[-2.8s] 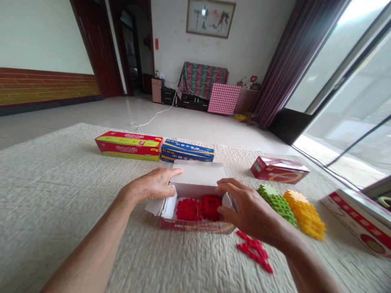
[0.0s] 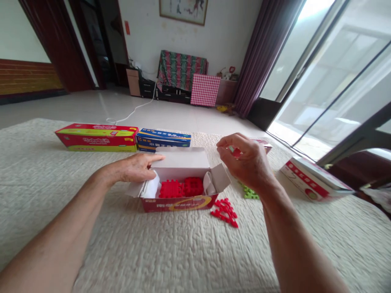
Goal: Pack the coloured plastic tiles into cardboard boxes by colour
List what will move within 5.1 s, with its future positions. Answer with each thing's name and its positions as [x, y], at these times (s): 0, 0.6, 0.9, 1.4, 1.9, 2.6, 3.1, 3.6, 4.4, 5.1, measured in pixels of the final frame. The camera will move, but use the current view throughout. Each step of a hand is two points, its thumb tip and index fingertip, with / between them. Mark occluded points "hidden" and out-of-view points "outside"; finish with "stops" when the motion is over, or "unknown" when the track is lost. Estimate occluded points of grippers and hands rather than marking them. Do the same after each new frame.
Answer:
red cardboard box with yellow swirl: [180, 192] [180, 192] [180, 192] [180, 192] [180, 192] [185, 201] [186, 205] [188, 208] [191, 210] [191, 209]
red triangular tile: [225, 212] [225, 213] [229, 214] [252, 197] [193, 186] [195, 193] [195, 193] [195, 193] hidden hidden
left hand: [151, 175]/[165, 159] [148, 177]/[161, 159] [152, 182]/[164, 161] [151, 186]/[165, 163] [152, 185]/[165, 162] [129, 173]/[128, 162] [129, 182]/[146, 173] [157, 191]/[156, 168] [160, 184]/[159, 173] [161, 186]/[162, 171]
right hand: [225, 149]/[220, 148] [228, 211]/[221, 202] [232, 211]/[229, 210] [252, 194]/[251, 191] [201, 185]/[192, 180] [238, 184]/[225, 176] [224, 193]/[217, 190] [223, 197]/[225, 171] [228, 196]/[220, 179] [222, 210]/[215, 197]

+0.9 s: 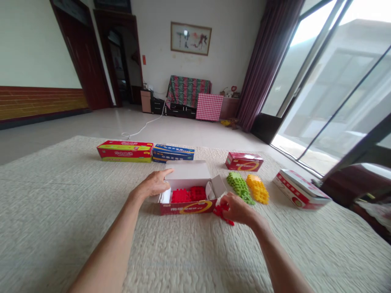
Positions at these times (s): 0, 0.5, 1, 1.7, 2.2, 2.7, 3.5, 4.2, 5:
red cardboard box with yellow swirl: [187, 199] [187, 199] [187, 199] [189, 200] [190, 202] stops
red triangular tile: [222, 212] [240, 199] [195, 189] [196, 195] [196, 195] [196, 195] hidden hidden hidden
left hand: [165, 185]/[173, 170] [165, 187]/[174, 171] [165, 186]/[174, 171] [150, 177]/[148, 169] [151, 183]/[162, 177] [169, 189]/[168, 175] [172, 185]/[170, 178] [172, 186]/[172, 177] [172, 192]/[173, 178]
right hand: [225, 211]/[223, 210] [241, 196]/[240, 194] [200, 187]/[194, 184] [228, 187]/[220, 182] [217, 193]/[212, 192] [216, 197]/[219, 178] [219, 194]/[214, 183] [213, 203]/[209, 194] [211, 203]/[211, 202]

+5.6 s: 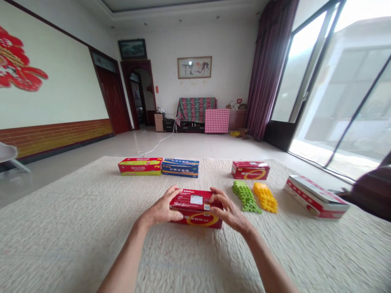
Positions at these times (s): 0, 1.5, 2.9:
red cardboard box with yellow swirl: [197, 208] [212, 172] [213, 173]
red cardboard box with yellow swirl: [250, 171] [250, 171] [212, 198]
left hand: [179, 216]/[182, 191] [199, 186]/[201, 179] [189, 179]/[194, 180]
right hand: [212, 209]/[211, 205] [227, 171]/[223, 162] [207, 203]/[197, 184]

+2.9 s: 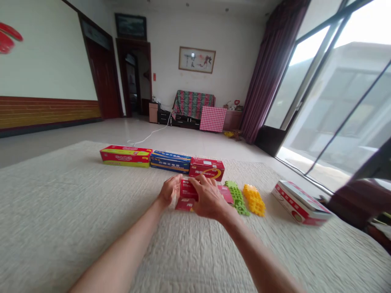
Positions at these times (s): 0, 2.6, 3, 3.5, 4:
red cardboard box with yellow swirl: [202, 196] [197, 206] [198, 207] stops
left hand: [179, 175]/[184, 176] [178, 203]/[185, 180] [184, 203]/[188, 182] [181, 208]/[190, 183] [181, 203]/[185, 180]

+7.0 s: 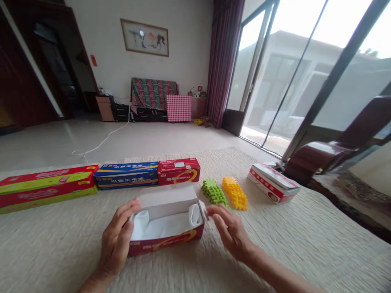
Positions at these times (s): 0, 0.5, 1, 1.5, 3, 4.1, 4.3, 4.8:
green triangular tile: [228, 212] [227, 218] [229, 228] stops
green square tile with arched hole: hidden [218, 206] [219, 206] [216, 195] [160, 225] stops
green square tile with round hole: hidden hidden hidden hidden [218, 196] [182, 218] stops
left hand: [130, 221]/[140, 208] [131, 222]/[141, 207] [129, 222]/[141, 207] [134, 225]/[141, 202] [137, 224]/[146, 207] stops
right hand: [216, 214]/[207, 211] [225, 222]/[219, 212] [225, 204]/[221, 200] [217, 190]/[217, 187] [220, 194]/[217, 193] [184, 208]/[188, 212] [185, 210]/[189, 213] [185, 210]/[189, 217]

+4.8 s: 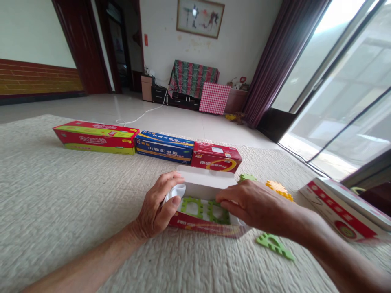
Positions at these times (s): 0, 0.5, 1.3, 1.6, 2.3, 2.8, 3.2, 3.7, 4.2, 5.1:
green square window tile: hidden hidden [258, 197] [257, 196] [264, 193] [195, 203] [191, 206] stops
right hand: [227, 202]/[230, 212] [231, 208]/[235, 218] [267, 195]/[261, 190] [266, 197]/[261, 192] [274, 193]/[272, 191] [206, 196]/[202, 198] [220, 186]/[218, 191] [268, 188]/[262, 189] [268, 194]/[262, 195] [260, 223]/[255, 213]

